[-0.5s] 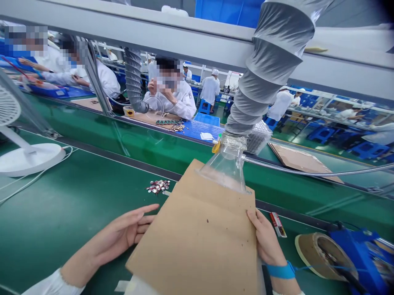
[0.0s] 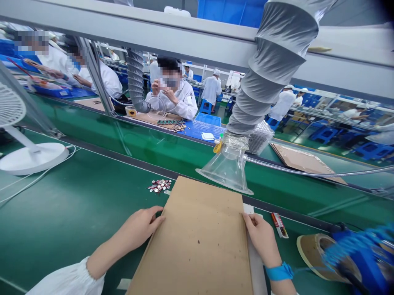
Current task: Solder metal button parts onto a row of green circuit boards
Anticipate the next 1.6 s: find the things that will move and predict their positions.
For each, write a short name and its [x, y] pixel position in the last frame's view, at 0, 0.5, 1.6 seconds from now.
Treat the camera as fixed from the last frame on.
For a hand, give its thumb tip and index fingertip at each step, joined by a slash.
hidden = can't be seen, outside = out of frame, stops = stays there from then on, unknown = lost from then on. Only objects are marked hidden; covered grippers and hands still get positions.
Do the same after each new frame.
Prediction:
brown cardboard sheet: [196, 244] [195, 244] [201, 235]
left hand: [166, 218]/[166, 212] [166, 209]/[162, 214] [182, 210]/[184, 200]
right hand: [242, 212]/[245, 222] [244, 214]/[250, 230] [251, 206]/[251, 222]

